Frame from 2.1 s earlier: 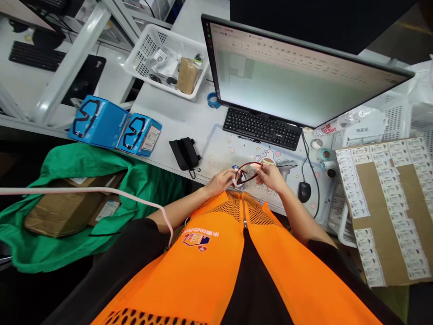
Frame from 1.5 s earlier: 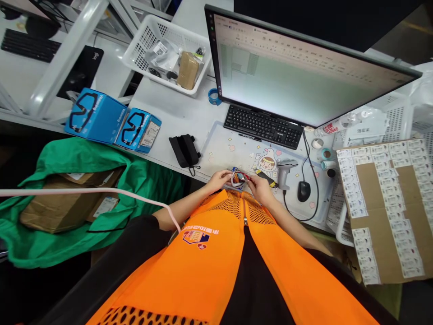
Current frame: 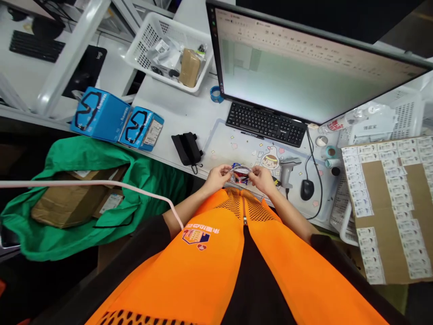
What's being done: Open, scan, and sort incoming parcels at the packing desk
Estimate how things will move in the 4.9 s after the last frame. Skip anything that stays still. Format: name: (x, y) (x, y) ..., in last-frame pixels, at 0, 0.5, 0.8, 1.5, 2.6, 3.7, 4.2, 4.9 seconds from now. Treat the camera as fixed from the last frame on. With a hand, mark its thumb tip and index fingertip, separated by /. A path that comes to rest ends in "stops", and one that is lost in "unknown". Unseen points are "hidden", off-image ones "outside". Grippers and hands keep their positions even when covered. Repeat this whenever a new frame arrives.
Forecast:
sunglasses with red-tinted lenses: (242, 173) (240, 166) (241, 171) (241, 164) (237, 173) hidden hidden hidden
gray drawstring pouch: hidden hidden hidden hidden (237, 166) (237, 169) (236, 168) (186, 147)
left hand: (234, 173)/(232, 170) (232, 169)/(232, 165) (231, 169)/(232, 164) (229, 170)/(232, 164) (229, 179)/(233, 177) (208, 167)/(207, 172) (234, 174)/(238, 177) (185, 160)/(180, 151)
right hand: (248, 175)/(249, 176) (247, 165)/(250, 168) (245, 164)/(250, 166) (242, 170)/(249, 173) unknown

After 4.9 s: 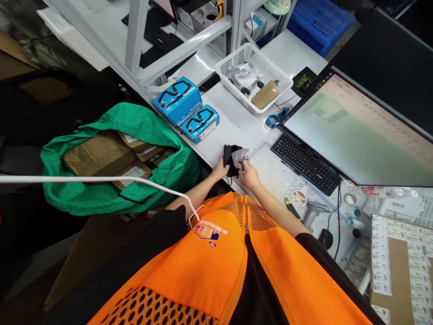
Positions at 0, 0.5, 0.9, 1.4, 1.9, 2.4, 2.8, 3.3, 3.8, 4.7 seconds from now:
gray drawstring pouch: (239, 157) (231, 160) (226, 166) (231, 167) (232, 169) hidden hidden hidden hidden hidden
black zippered glasses case: (231, 160) (233, 158) (229, 166) (231, 169) (233, 170) (232, 167) (226, 158) (225, 161) (225, 163) (224, 183)
left hand: (227, 166)/(224, 156) (228, 170)/(227, 156) (223, 174)/(223, 166) (231, 181)/(223, 163) (227, 167)/(221, 163) (227, 160)/(236, 170) (214, 149)/(231, 152) (213, 153)/(232, 155) (213, 153)/(236, 157) (215, 186)/(231, 171)
right hand: (239, 170)/(235, 162) (232, 181)/(228, 172) (233, 183)/(225, 175) (238, 177)/(239, 177) (239, 166)/(242, 158) (232, 170)/(241, 165) (229, 176)/(235, 162) (235, 184)/(234, 169) (234, 184)/(235, 174) (251, 162)/(249, 158)

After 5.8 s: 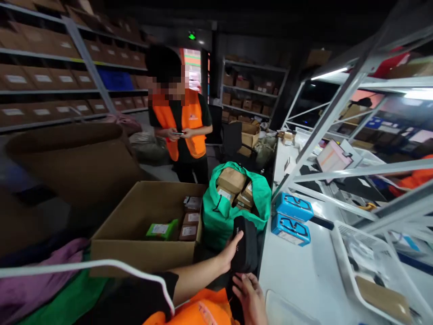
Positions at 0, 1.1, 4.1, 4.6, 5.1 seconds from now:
black zippered glasses case: (244, 246) (229, 241) (327, 248) (330, 252) (330, 252)
left hand: (242, 231)/(245, 233) (228, 228)/(229, 223) unknown

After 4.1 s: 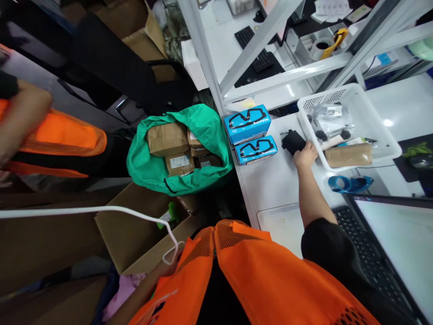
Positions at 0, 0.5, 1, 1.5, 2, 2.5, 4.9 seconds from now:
large blue goggles box: (248, 123) (248, 123) (249, 126) (255, 132) (221, 166) (175, 212) (152, 206)
small blue goggles box: (256, 150) (256, 150) (256, 151) (261, 153) (232, 176) (194, 206) (155, 202)
right hand: (297, 152)/(304, 142) (257, 167)/(265, 164) (257, 151)/(265, 153) (264, 145)/(268, 148) unknown

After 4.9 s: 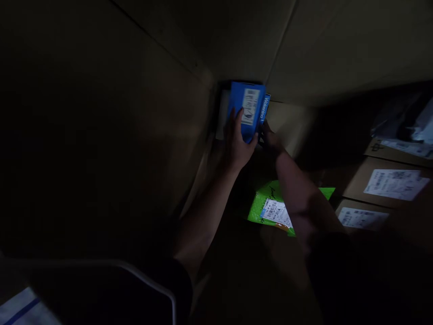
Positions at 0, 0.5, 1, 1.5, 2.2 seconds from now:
large blue goggles box: (245, 110) (256, 111) (278, 121) (277, 123) (285, 122)
small blue goggles box: (265, 110) (258, 113) (251, 115) stops
left hand: (254, 132)/(241, 105) (263, 140)/(239, 107) (269, 138)/(260, 114) (252, 138)/(236, 118) (231, 124)/(229, 120)
right hand: (264, 118)/(256, 118) (271, 116)/(258, 116) (285, 116)/(282, 110) (279, 122)/(282, 117) (287, 127)/(290, 115)

